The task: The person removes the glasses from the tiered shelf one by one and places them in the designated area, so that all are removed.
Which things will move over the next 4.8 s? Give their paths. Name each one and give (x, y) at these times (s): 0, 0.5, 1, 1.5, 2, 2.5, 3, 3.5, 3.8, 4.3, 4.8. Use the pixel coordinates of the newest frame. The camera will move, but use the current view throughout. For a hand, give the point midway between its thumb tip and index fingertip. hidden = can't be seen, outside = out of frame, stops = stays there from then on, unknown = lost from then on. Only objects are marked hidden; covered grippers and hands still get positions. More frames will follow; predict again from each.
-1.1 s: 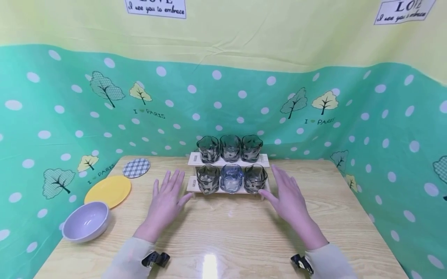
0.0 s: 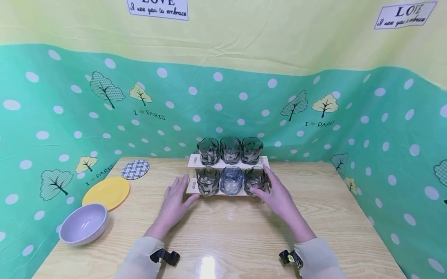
smoky gray glass: (255, 181) (255, 181) (255, 180) (255, 180) (255, 181) (257, 181) (268, 178) (282, 173) (289, 172) stops
right hand: (257, 176) (255, 176) (255, 176) (254, 176) (254, 177) (256, 178) (266, 173) (280, 169) (287, 167) stops

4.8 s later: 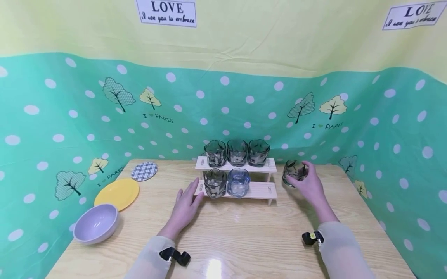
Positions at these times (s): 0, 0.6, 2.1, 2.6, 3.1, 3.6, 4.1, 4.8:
right hand: (295, 169) (291, 172) (294, 170) (287, 165) (265, 167) (246, 172) (242, 176) (239, 180)

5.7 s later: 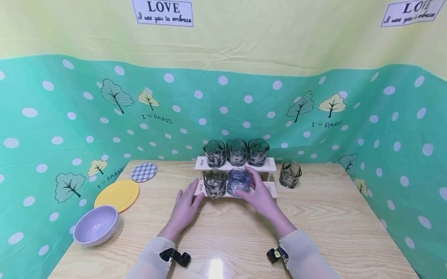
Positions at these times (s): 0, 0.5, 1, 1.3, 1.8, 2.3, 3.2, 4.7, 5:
light blue glass: (239, 183) (240, 184) (242, 185) (244, 185) (256, 179) (275, 172) (311, 167) (316, 178) (315, 177)
right hand: (238, 180) (238, 180) (239, 183) (241, 182) (254, 176) (273, 169) (313, 161) (321, 176) (318, 175)

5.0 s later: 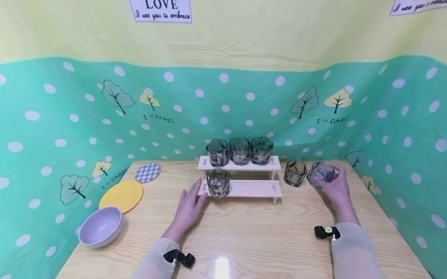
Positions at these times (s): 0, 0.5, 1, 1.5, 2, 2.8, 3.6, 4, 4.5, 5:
right hand: (324, 173) (324, 171) (327, 163) (321, 151) (295, 151) (244, 171) (216, 181) stops

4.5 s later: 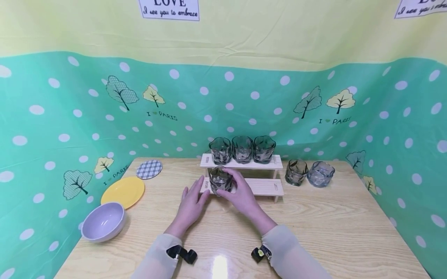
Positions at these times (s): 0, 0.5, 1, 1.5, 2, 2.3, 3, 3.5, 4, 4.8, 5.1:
smoky gray glass: (221, 181) (221, 181) (222, 181) (228, 181) (241, 180) (250, 179) (286, 180) (318, 176) (343, 172) (354, 172) (353, 173)
right hand: (216, 181) (217, 181) (217, 181) (223, 181) (237, 179) (249, 178) (285, 178) (319, 172) (346, 167) (358, 167) (357, 168)

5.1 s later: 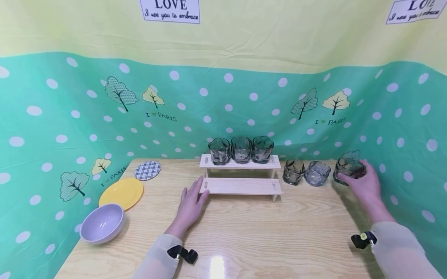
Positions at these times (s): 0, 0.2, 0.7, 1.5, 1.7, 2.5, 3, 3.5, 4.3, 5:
right hand: (352, 167) (353, 168) (349, 172) (345, 173) (345, 172) (344, 166) (334, 154) (306, 147) (272, 146) (261, 145)

